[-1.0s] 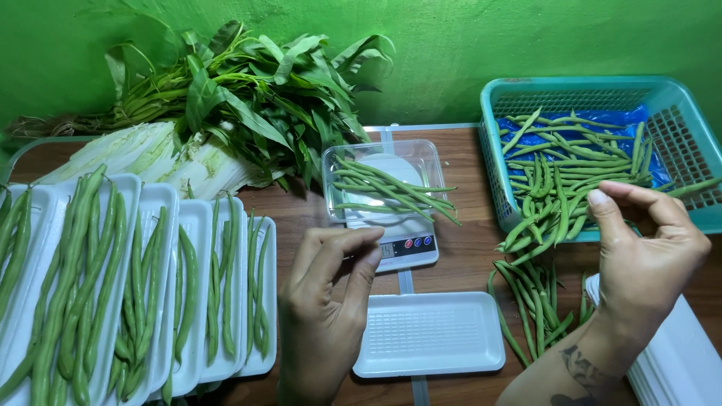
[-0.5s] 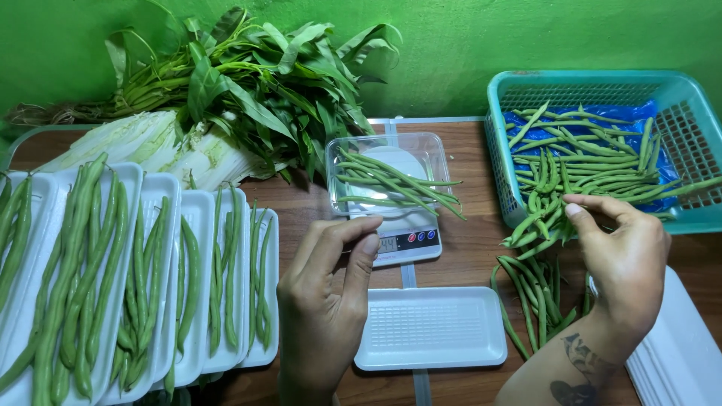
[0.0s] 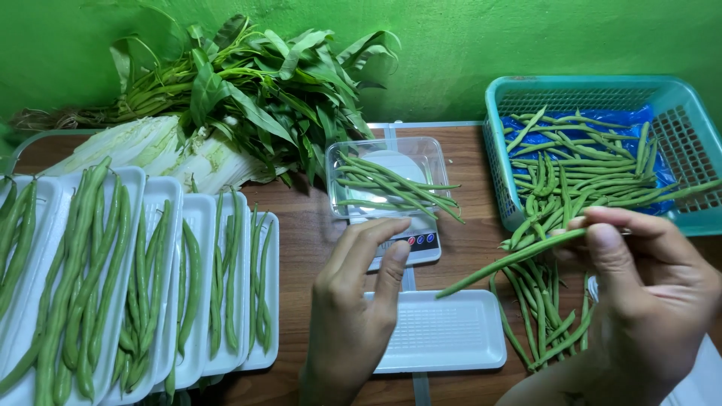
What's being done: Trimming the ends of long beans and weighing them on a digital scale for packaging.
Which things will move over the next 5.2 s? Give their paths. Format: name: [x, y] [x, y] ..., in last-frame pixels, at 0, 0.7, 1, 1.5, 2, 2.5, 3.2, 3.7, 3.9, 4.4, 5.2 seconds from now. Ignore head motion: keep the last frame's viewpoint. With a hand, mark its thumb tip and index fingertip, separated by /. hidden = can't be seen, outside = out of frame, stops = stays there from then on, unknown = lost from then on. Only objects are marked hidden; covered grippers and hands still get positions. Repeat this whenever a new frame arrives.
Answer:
long green bean: [513, 258] [525, 238] [467, 244] [438, 243] [401, 191] hidden hidden hidden hidden hidden hidden
long green bean: hidden hidden hidden hidden hidden hidden [578, 194] [489, 267] [460, 252] [509, 250] [416, 215]
left hand: [403, 246]/[409, 223] [445, 280]/[454, 263] [418, 263]/[425, 246] [451, 281]/[424, 232] [349, 240]/[340, 201] [367, 243]/[366, 212] [368, 243]/[367, 216] [425, 256]/[430, 226] [454, 259]/[465, 247] [465, 289]/[470, 266] [366, 234]/[353, 195]
right hand: [600, 223]/[598, 215] [617, 202]/[616, 198] [533, 239]/[509, 230] [472, 253]/[465, 244] [451, 190]/[451, 163] [542, 230]/[517, 219] [622, 186]/[621, 183] [568, 239]/[560, 233] [471, 248]/[465, 242] [574, 211]/[573, 212] [500, 225]/[485, 208]

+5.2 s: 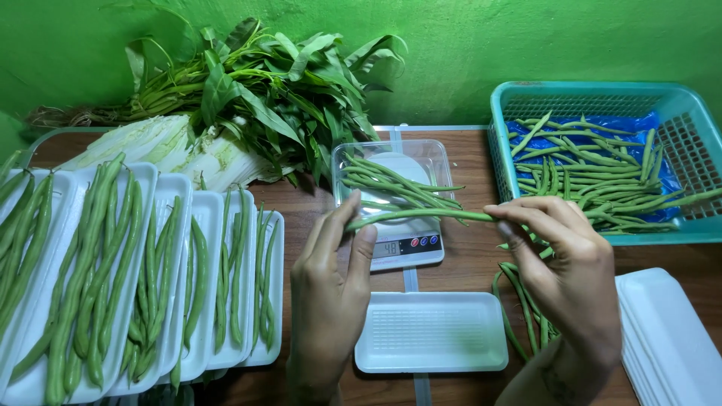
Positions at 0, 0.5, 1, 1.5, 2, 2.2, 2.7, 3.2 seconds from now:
long green bean: [420, 213] [403, 188] hidden hidden hidden hidden hidden hidden
empty white foam tray: [431, 332] [431, 332] [431, 332] [431, 332] [431, 332] [431, 332] [419, 327] [403, 323]
left hand: [370, 231]/[359, 193] [352, 229]/[339, 189] [364, 232]/[358, 197] [362, 230]/[361, 199] [422, 249]/[421, 216] [474, 304]/[468, 279] [438, 361]/[427, 329] [425, 353]/[414, 324]
right hand: [503, 225]/[488, 209] [504, 192]/[504, 168] [588, 206]/[581, 193] [601, 202]/[595, 192] [587, 202]/[581, 190] [529, 201]/[519, 191] [427, 262]/[417, 252] [378, 210]/[382, 168]

